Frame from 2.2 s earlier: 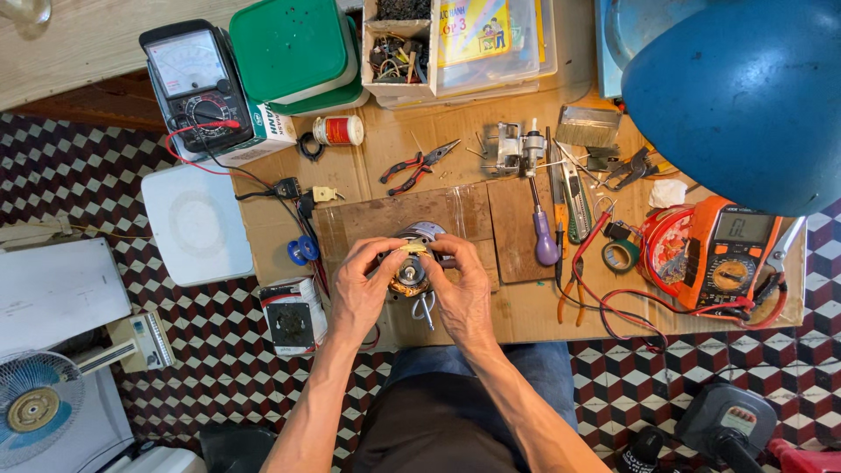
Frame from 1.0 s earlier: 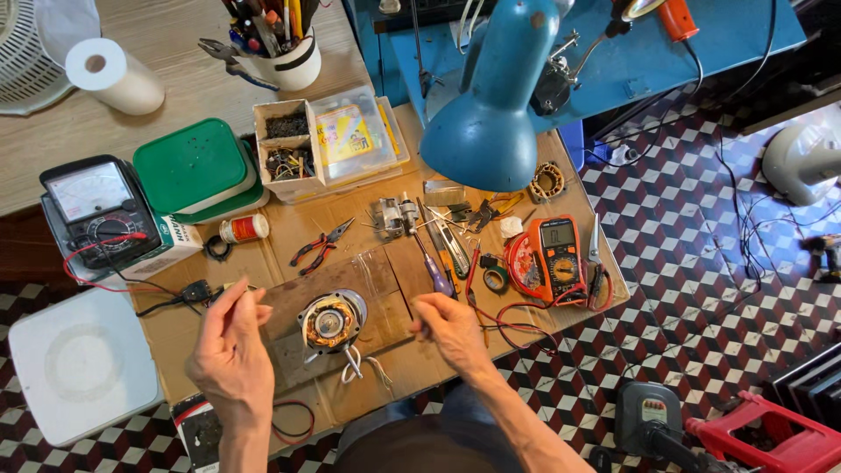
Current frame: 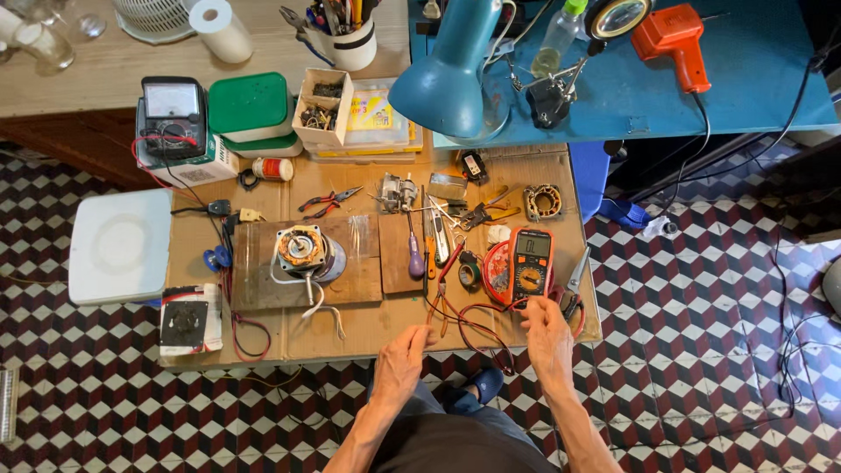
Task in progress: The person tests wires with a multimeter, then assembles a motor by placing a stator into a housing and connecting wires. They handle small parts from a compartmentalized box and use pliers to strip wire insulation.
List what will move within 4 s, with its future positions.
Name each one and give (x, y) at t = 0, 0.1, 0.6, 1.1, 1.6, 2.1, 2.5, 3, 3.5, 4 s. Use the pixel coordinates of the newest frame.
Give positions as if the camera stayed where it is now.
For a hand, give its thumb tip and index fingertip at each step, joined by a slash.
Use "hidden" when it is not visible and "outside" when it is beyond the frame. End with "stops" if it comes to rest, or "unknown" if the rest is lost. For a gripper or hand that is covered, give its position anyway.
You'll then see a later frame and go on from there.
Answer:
two-compartment parts box: (322, 105) (322, 105) (322, 105) (333, 109) (326, 109) (332, 108) (355, 169) (360, 232) (349, 229) (349, 229)
left hand: (421, 332)/(427, 330) (408, 345)/(411, 315) (369, 244)/(370, 236) (323, 135)/(324, 137) (320, 136)/(324, 135) (328, 135)/(327, 139) (352, 222)/(353, 220) (370, 282)/(363, 271) (365, 304)/(354, 293) (370, 296)/(362, 286)
right hand: (532, 304)/(529, 304) (536, 286)/(543, 277) (443, 274)/(456, 256) (433, 261)/(443, 255) (434, 261)/(439, 255) (443, 275)/(446, 273) (407, 277)/(410, 266) (426, 268)/(429, 262) (377, 273)/(379, 264) (388, 262)/(397, 263)

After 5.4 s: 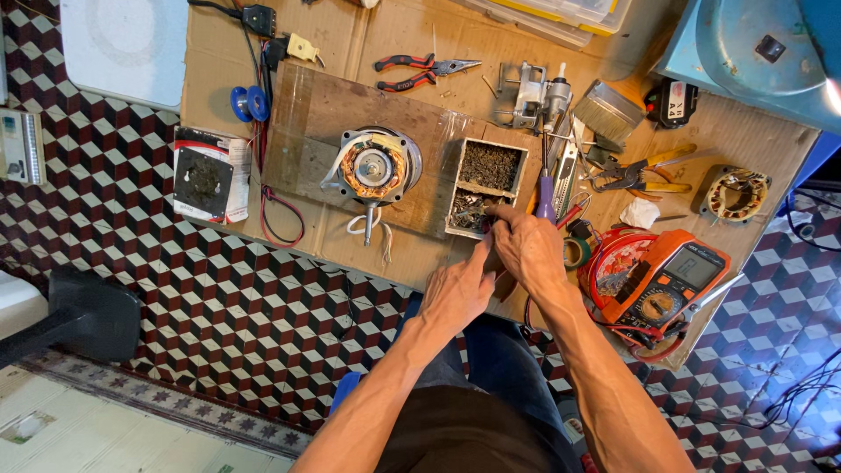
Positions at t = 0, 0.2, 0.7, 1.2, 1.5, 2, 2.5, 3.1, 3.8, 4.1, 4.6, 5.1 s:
left hand: (488, 277)/(483, 238) (472, 260)/(460, 223) (475, 254)/(455, 217) (463, 251)/(441, 212) (463, 245)/(449, 210) (459, 245)/(440, 214) (456, 235)/(445, 202) (471, 244)/(446, 207) (474, 217)/(457, 208) (473, 227)/(455, 207) (472, 211)/(451, 220) (468, 207)/(448, 224)
right hand: (502, 220)/(492, 212) (511, 220)/(503, 204) (503, 226)/(494, 215) (493, 220)/(498, 217) (489, 234)/(484, 209) (470, 258)/(473, 220) (483, 245)/(496, 221) (478, 267)/(496, 226) (495, 260)/(492, 226) (495, 254)/(498, 208) (501, 258)/(494, 228) (496, 254)/(497, 215)

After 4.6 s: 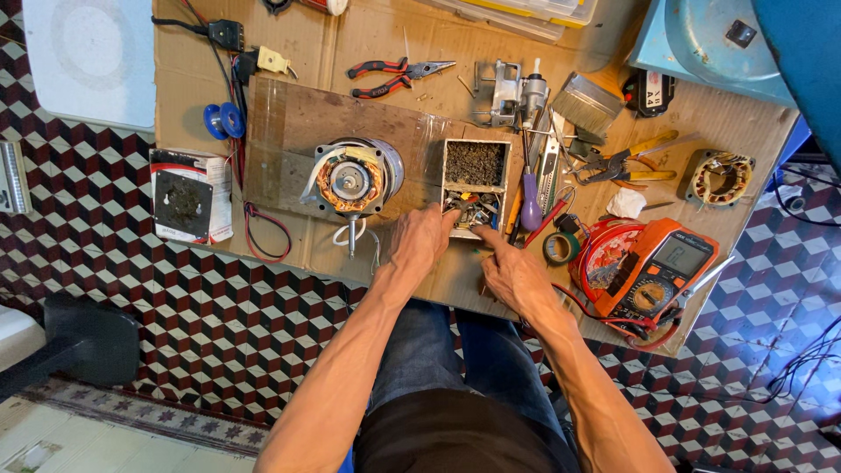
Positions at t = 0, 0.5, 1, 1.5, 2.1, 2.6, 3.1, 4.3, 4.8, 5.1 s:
left hand: (457, 212)/(436, 222) (452, 208)/(434, 226) (454, 222)/(428, 198) (481, 243)/(454, 190) (474, 251)/(447, 201) (485, 253)/(463, 214) (476, 255)/(450, 209) unknown
right hand: (488, 258)/(480, 228) (483, 255)/(481, 215) (480, 249)/(474, 216) (490, 258)/(493, 221) (492, 260)/(495, 224) (492, 256)/(493, 225) (492, 257)/(493, 221) (680, 303)/(698, 291) outside outside

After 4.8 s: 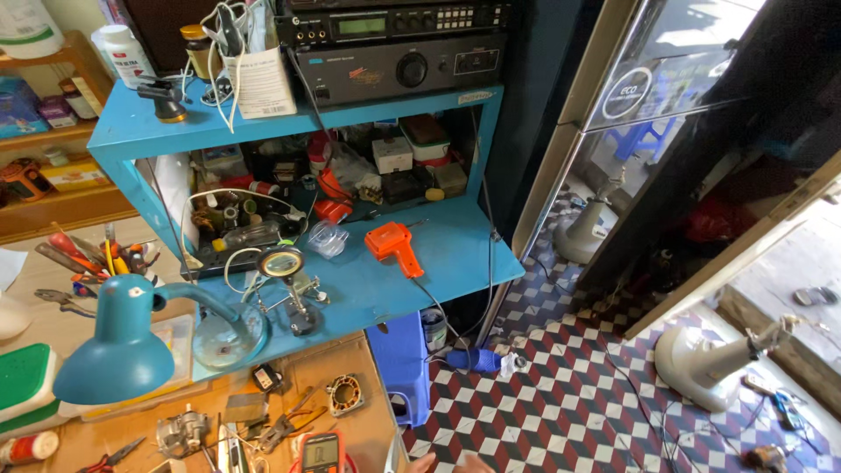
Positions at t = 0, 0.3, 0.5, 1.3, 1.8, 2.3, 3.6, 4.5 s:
small yellow circuit board: hidden (392, 184) (392, 184) (392, 184) (392, 184) (406, 173) hidden (417, 196)
orange soldering gun wrapped in black cord: (332, 197) (332, 197) (332, 197) (332, 197) (332, 197) (332, 197) (356, 189) (364, 181)
right hand: (425, 457)/(435, 428) (473, 410)/(479, 378) (472, 390)/(476, 356) (462, 291)/(465, 263) (456, 226)/(456, 215) (392, 183)/(391, 166) (354, 185)/(359, 178) (468, 188)/(474, 184)

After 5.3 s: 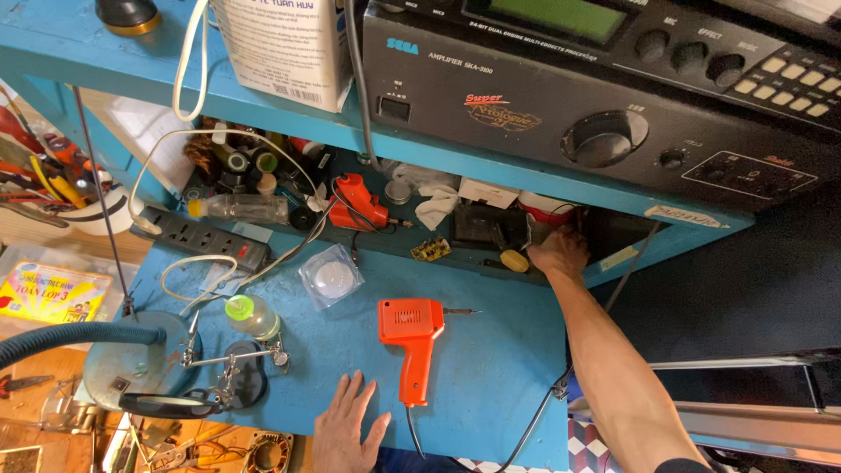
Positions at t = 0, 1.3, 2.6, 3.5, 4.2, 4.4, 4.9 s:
small translucent plastic box with hinged lid: (549, 234) (327, 433) (299, 453) (317, 427) (318, 427) (320, 425) (329, 424)
round black plastic part: hidden hidden (310, 449) (294, 441) (458, 367) (449, 368) (449, 368)
left hand: (382, 416)/(369, 383) (275, 414)/(336, 370) (271, 416)/(324, 404) (272, 391)/(326, 384) (268, 394)/(345, 379) (273, 393)/(345, 380) (283, 398)/(339, 387)
right hand: (525, 244)/(564, 229) outside/(343, 392) (289, 443)/(289, 433) (299, 466)/(299, 427) (446, 377)/(463, 362) (442, 383)/(456, 368) (316, 428)/(313, 414)

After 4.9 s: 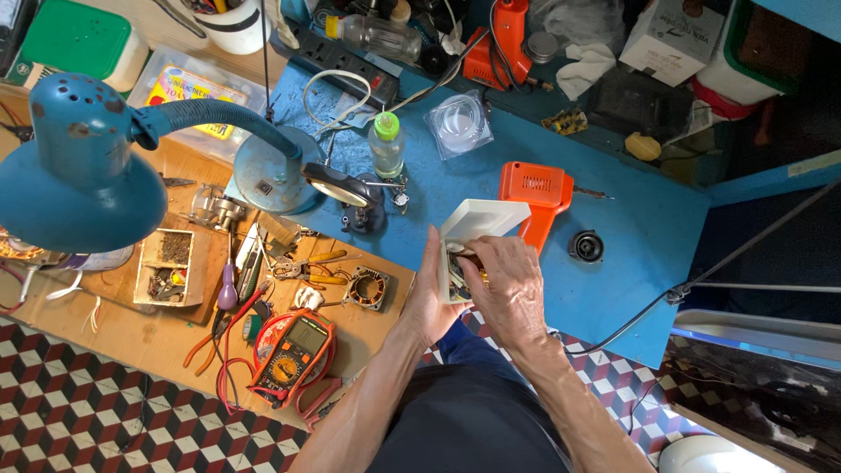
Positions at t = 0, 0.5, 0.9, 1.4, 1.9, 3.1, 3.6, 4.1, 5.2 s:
small translucent plastic box with hinged lid: (470, 265) (467, 268) (472, 265) (480, 269) (487, 271) (545, 254) (646, 173) (663, 147) hidden
round black plastic part: (586, 246) (586, 246) (586, 246) (596, 262) (496, 272) hidden hidden hidden hidden
small white component: (456, 247) (590, 241) (644, 231) (644, 231) (644, 231) (644, 231) (644, 231) (634, 220) (375, 395)
left hand: (425, 233)/(474, 238) (421, 229)/(485, 233) (428, 228)/(489, 231) (435, 231)/(500, 236) (447, 237)/(494, 239) (502, 212)/(545, 229) (648, 176)/(603, 164) (655, 141)/(634, 148) (358, 394)/(378, 367)
right hand: (464, 262)/(467, 248) (594, 253)/(607, 239) (641, 246)/(667, 229) (570, 266)/(594, 240) (477, 289)/(504, 247) (563, 270)/(542, 260) (642, 228)/(650, 223) (624, 234)/(633, 221) (402, 380)/(393, 368)

